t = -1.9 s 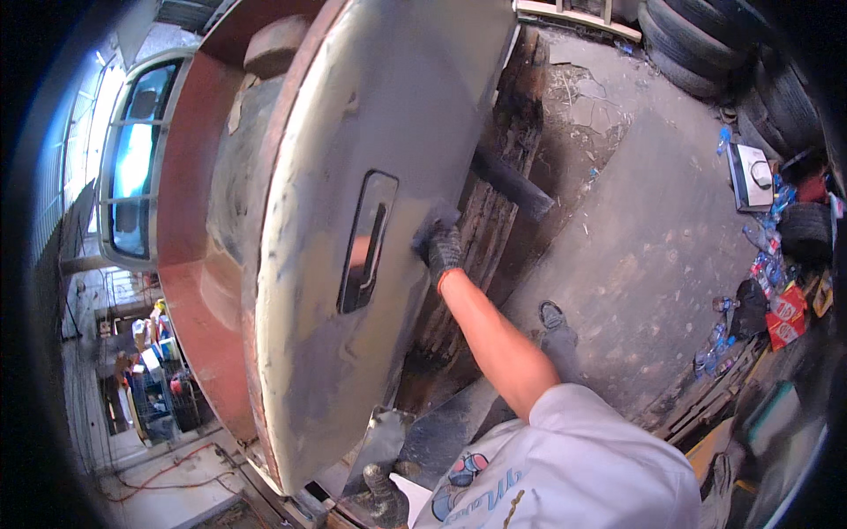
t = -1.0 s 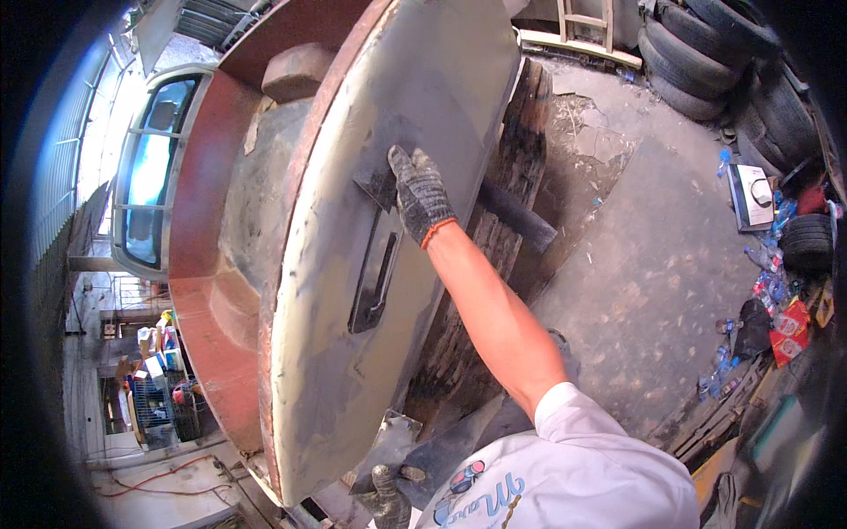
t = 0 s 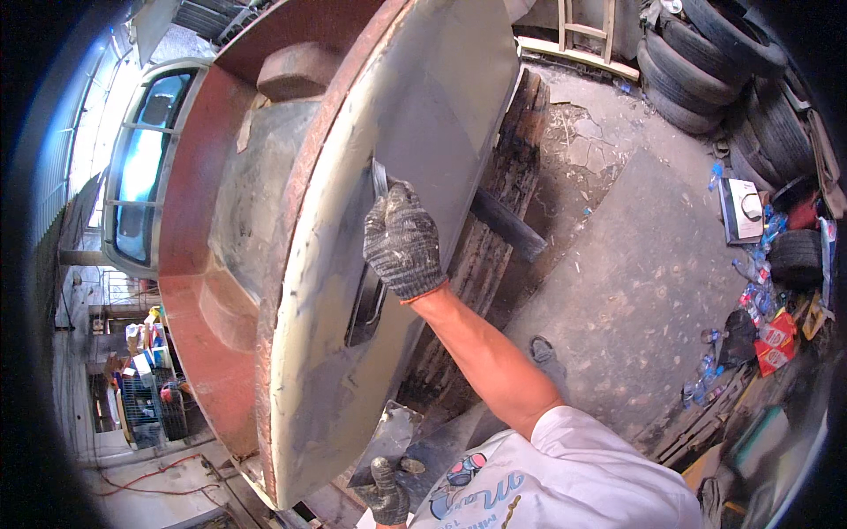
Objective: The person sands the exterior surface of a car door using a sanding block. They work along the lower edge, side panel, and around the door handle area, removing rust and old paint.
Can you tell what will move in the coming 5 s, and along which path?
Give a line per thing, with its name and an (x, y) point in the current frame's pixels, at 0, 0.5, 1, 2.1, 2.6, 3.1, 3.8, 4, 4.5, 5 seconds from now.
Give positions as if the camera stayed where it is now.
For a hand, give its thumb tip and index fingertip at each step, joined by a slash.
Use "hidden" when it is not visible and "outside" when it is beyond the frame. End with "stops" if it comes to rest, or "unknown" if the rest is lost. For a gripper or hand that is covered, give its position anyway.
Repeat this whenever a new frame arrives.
small shiny metal scraper: (380, 180) (425, 185) (454, 375) (486, 521) (617, 357) (695, 307) (722, 228) (731, 208) (684, 196) (588, 128)
putty-stained metal scraper: (390, 436) (402, 441) (434, 436) (473, 521) (579, 438) (569, 386) (561, 301) (563, 288) (575, 304) (592, 281)
long dark metal sheet: (508, 225) (508, 225) (508, 225) (508, 225) (508, 225) (508, 225) (508, 225) (508, 225) (518, 253) (619, 180)
left hand: (369, 458)/(387, 457) (389, 463)/(411, 470) (426, 460)/(440, 460) outside/(472, 522) (574, 449)/(562, 440) (556, 383)/(549, 373) (539, 284)/(553, 292) (529, 276)/(544, 278) (533, 300)/(539, 293) (597, 319)/(602, 321)
right hand: (379, 209)/(383, 188) (419, 201)/(428, 191) (458, 380)/(455, 361) (499, 516)/(487, 517) (621, 359)/(616, 346) (693, 308)/(694, 300) (720, 226)/(724, 226) (731, 209)/(733, 207) (690, 200)/(683, 192) (598, 136)/(587, 122)

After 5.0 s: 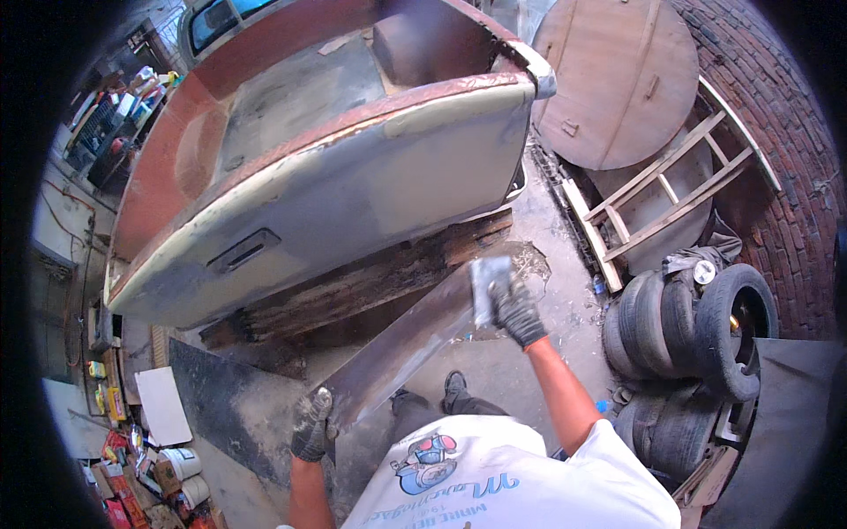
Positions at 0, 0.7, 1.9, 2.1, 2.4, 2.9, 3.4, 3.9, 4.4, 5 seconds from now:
small shiny metal scraper: (490, 288) (424, 360) (424, 335) (481, 319) (458, 329) (491, 291) (463, 321) (485, 300) (443, 338) (493, 314)
putty-stained metal scraper: (384, 376) (397, 372) (394, 400) (378, 411) (382, 411) (366, 419) (371, 410) (374, 412) hidden hidden
long dark metal sheet: (404, 344) (467, 297) (481, 307) (443, 317) (441, 309) (434, 316) (438, 310) (440, 311) (484, 278) (509, 281)
left hand: (325, 392)/(331, 398) (388, 324)/(397, 330) (390, 332)/(398, 351) (365, 326)/(380, 333) (362, 325)/(375, 335) (340, 341)/(347, 330) (358, 342)/(359, 329) (354, 336)/(360, 325) (397, 321)/(392, 299) (443, 307)/(444, 280)
right hand: (489, 300)/(494, 284) (445, 350)/(456, 323) (442, 350)/(447, 332) (465, 340)/(463, 325) (460, 342)/(465, 327) (487, 303)/(500, 281) (471, 322)/(476, 294) (480, 302)/(484, 290) (465, 320)/(470, 294) (499, 319)/(507, 303)

